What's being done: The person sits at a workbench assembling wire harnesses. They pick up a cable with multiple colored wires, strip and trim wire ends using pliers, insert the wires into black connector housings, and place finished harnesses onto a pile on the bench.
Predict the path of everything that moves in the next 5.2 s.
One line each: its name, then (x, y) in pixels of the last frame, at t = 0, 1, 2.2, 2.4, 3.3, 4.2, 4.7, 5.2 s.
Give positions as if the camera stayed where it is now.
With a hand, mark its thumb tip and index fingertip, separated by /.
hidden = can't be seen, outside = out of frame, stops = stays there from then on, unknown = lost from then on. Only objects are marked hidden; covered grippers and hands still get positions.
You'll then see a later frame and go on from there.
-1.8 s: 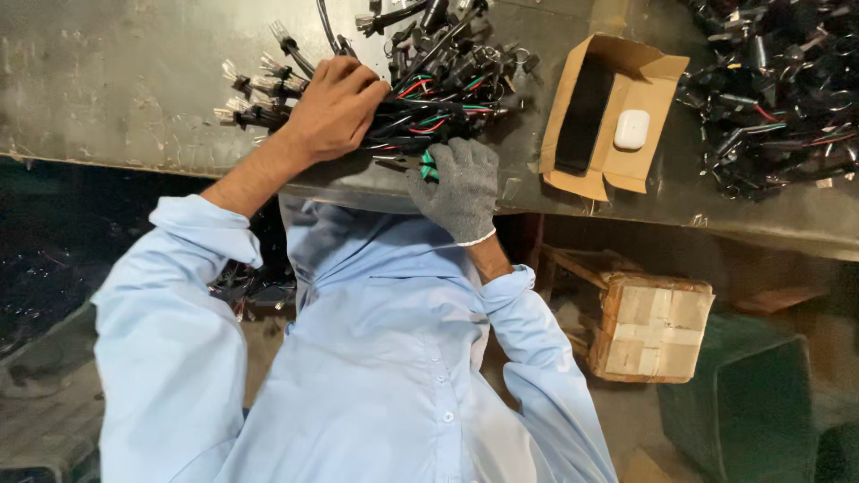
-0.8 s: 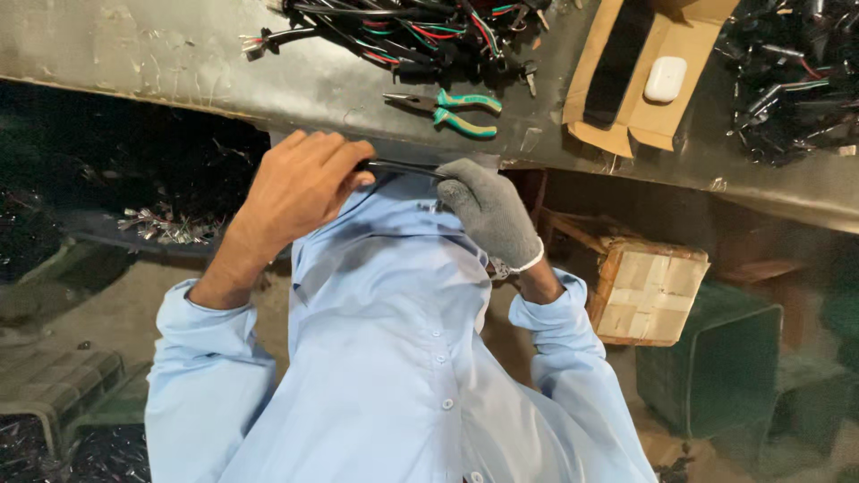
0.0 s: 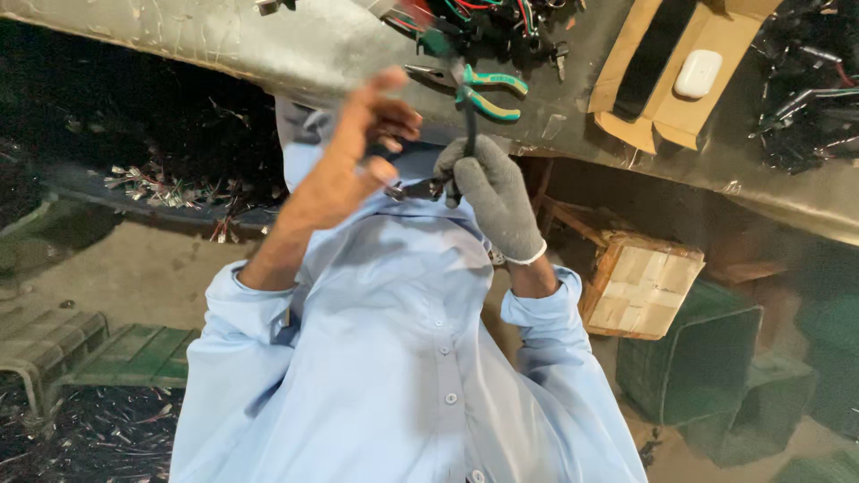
green-handled needle-nose pliers: (464, 86) (464, 86) (464, 86) (464, 86) (464, 86) (458, 90) (461, 167) (434, 186)
black wire harness with connector: (470, 131) (467, 145) (500, 142) (519, 145) (522, 150) (474, 94) (491, 126) (477, 138)
left hand: (383, 165)/(377, 94) (422, 162)/(418, 162) (422, 189)/(432, 169) (427, 185)/(437, 172) (436, 192)/(439, 167) (405, 138)/(408, 116) (421, 187)/(411, 156) (417, 186)/(408, 161)
right hand: (459, 163)/(448, 160) (446, 193)/(435, 194) (439, 187)/(450, 170) (435, 190)/(445, 176) (454, 183)/(458, 173) (437, 143)/(472, 99) (449, 151)/(447, 148) (423, 185)/(427, 165)

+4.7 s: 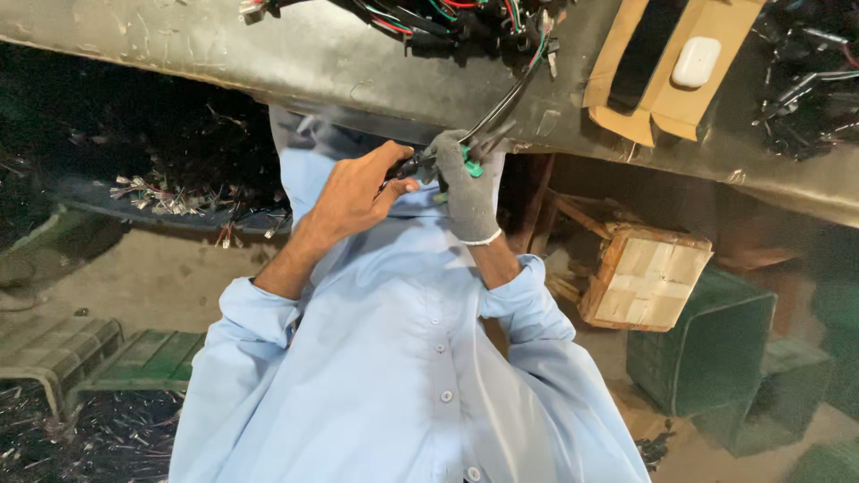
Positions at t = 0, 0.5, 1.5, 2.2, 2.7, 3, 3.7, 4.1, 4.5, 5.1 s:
green-handled needle-nose pliers: (458, 164) (431, 183) (429, 194) (432, 183) (427, 183) (460, 112) (468, 91) stops
black wire harness with connector: (486, 121) (472, 133) (458, 130) (468, 125) (457, 119) (127, 159) hidden hidden hidden hidden
black wire harness with connector: hidden hidden hidden hidden hidden hidden outside (444, 150) (429, 188) (419, 174)
left hand: (417, 185)/(405, 155) (412, 185)/(403, 160) (410, 182)/(399, 154) (406, 175)/(401, 159) (411, 180)/(392, 155) (275, 145)/(234, 129) outside (427, 158)/(415, 118) (394, 152)/(365, 139) (374, 117)/(341, 117)
right hand: (443, 148)/(442, 145) (419, 183)/(422, 163) (412, 200)/(428, 193) (410, 183)/(422, 166) (409, 193)/(416, 178) (435, 120)/(458, 86) (568, 105)/(600, 85) (490, 169)/(493, 153) (436, 195)/(429, 172) (418, 188)/(415, 165)

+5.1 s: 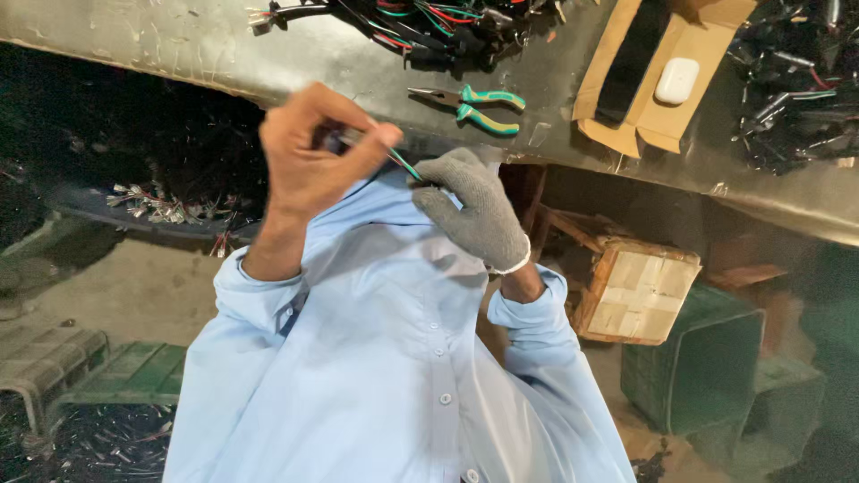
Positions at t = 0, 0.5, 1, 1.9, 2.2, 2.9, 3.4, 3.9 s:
green-handled needle-nose pliers: (467, 105) (467, 105) (467, 105) (467, 105) (467, 105) (434, 191) (432, 205) (429, 198)
black wire harness with connector: (421, 180) (505, 150) (503, 174) (487, 149) (475, 123) (475, 142) (455, 132) (449, 129)
left hand: (379, 124)/(347, 124) (424, 196)/(426, 182) (414, 195)/(423, 187) (438, 191)/(444, 175) (412, 171)/(416, 158) (412, 196)/(409, 182) (412, 191)/(396, 166) (406, 182)/(396, 158)
right hand: (420, 195)/(417, 172) (449, 174)/(440, 173) (422, 198)/(426, 167) (431, 190)/(436, 179) (438, 170)/(441, 149) (427, 194)/(422, 164) (418, 215)/(431, 212) (415, 209)/(431, 203)

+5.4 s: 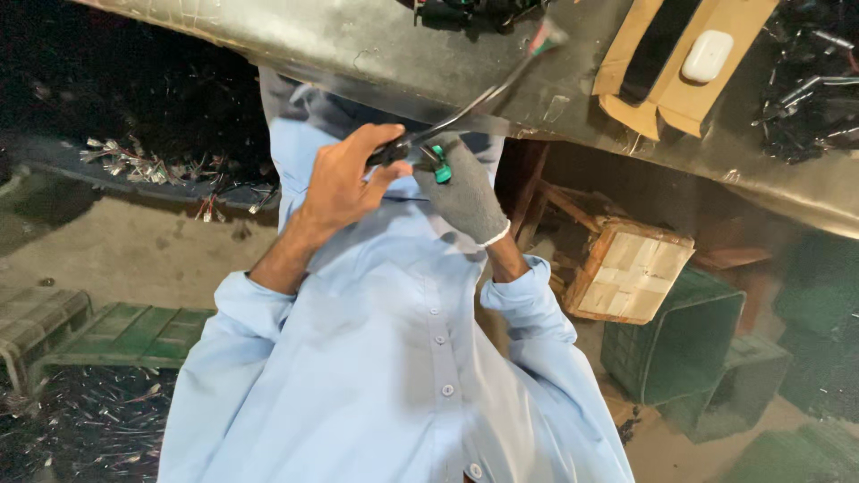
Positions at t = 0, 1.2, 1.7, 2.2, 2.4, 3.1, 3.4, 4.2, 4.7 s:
green-handled needle-nose pliers: (438, 164) (493, 64) stops
black wire harness with connector: hidden hidden outside (429, 151) (416, 151) (510, 105) (518, 147) (548, 163) (503, 118)
right hand: (419, 168)/(429, 142) (469, 69)/(504, 36) (506, 59)/(558, 12) (445, 172)/(455, 152) (436, 168)/(435, 163) (447, 137)/(440, 133) (431, 158)/(428, 139) (442, 161)/(451, 154) (437, 153)/(444, 146)

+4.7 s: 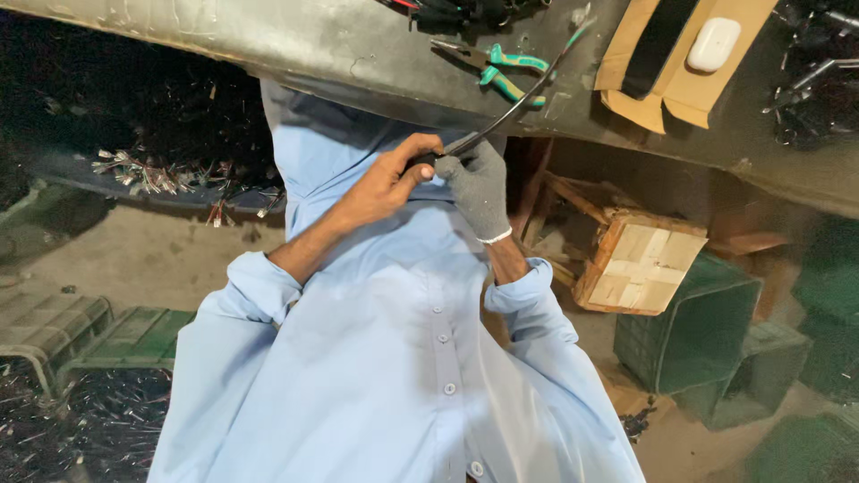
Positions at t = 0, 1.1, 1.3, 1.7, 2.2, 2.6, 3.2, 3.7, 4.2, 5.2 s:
green-handled needle-nose pliers: (491, 66) (428, 166) (437, 165) (437, 167) (430, 171) (421, 154) (430, 156) (492, 62) (496, 67) (496, 67)
black wire harness with connector: (502, 119) (481, 96) (482, 114) (474, 103) (469, 98) (471, 91) (452, 93) hidden hidden hidden
black wire harness with connector: hidden hidden hidden hidden hidden hidden hidden hidden outside (413, 133)
left hand: (434, 168)/(441, 145) (409, 165)/(405, 144) (408, 169)/(411, 152) (410, 163)/(402, 136) (409, 159)/(402, 127) (410, 152)/(397, 113) (386, 150)/(378, 121) (277, 33)/outside outside (356, 70)/(324, 64)
right hand: (437, 156)/(444, 148) (414, 164)/(418, 139) (427, 166)/(422, 140) (424, 178)/(435, 160) (414, 180)/(432, 175) (405, 166)/(423, 152) (411, 163)/(422, 139) (464, 72)/(498, 35) (508, 77)/(576, 31) (437, 162)/(436, 142)

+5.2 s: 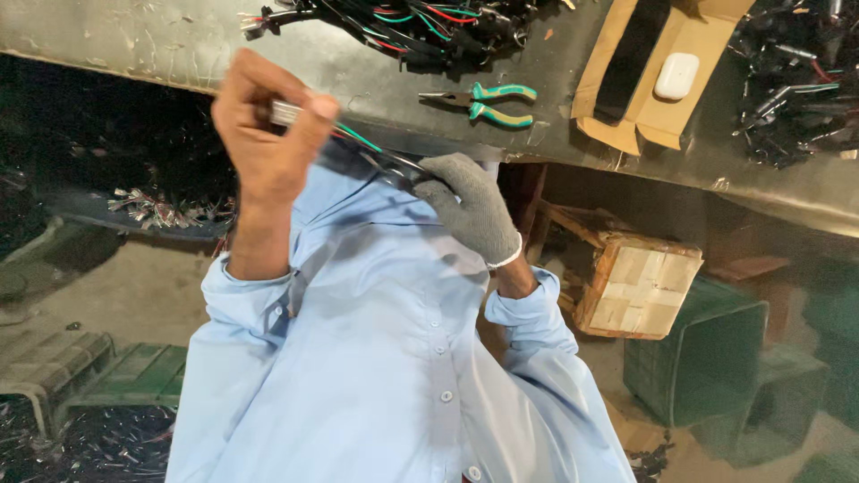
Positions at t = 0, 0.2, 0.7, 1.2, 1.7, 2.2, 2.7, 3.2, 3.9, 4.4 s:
green-handled needle-nose pliers: (478, 102) (478, 102) (478, 102) (478, 102) (478, 102) (475, 101) (430, 198) (440, 193) (431, 195) (430, 188)
black wire harness with connector: (400, 161) (466, 121) (499, 162) (508, 178) (500, 155) (474, 122) (467, 146) (476, 152) (468, 133) (470, 136)
left hand: (345, 105)/(318, 102) (390, 184)/(385, 139) (412, 190)/(407, 172) (418, 205)/(428, 194) (438, 205)/(443, 185) (404, 166)/(407, 154) (410, 195)/(402, 172) (413, 192)/(413, 178) (410, 179)/(407, 152) (413, 184)/(407, 160)
right hand: (425, 187)/(424, 169) (448, 168)/(438, 163) (428, 183)/(424, 166) (424, 216)/(434, 198) (447, 201)/(452, 185) (454, 160)/(482, 119) (412, 195)/(421, 178) (424, 191)/(424, 173) (416, 204)/(432, 190) (411, 188)/(421, 173)

